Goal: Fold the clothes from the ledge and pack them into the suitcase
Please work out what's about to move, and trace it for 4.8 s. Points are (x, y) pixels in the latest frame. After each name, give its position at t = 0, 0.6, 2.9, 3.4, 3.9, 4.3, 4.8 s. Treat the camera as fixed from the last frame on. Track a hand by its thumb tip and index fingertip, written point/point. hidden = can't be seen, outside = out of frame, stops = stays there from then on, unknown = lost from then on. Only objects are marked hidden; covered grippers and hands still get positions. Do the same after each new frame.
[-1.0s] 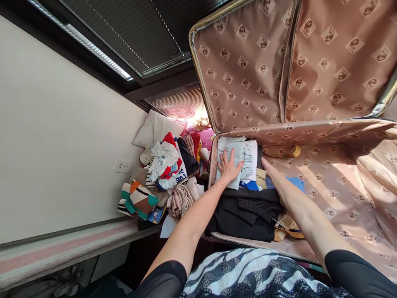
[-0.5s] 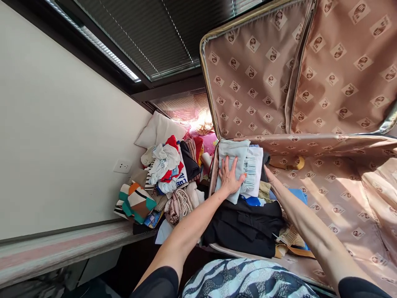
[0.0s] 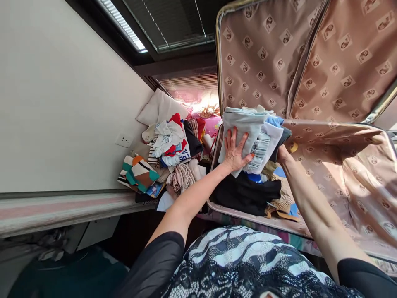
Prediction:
stack of folded clothes: (253, 141) (240, 138) (229, 129) (124, 145) (144, 156) (138, 155) (139, 158)
left hand: (254, 157)/(247, 136) (243, 146)/(229, 134) unknown
right hand: (265, 133)/(260, 135) (250, 136)/(253, 129) (213, 162)/(203, 145) (126, 198)/(107, 173) unknown

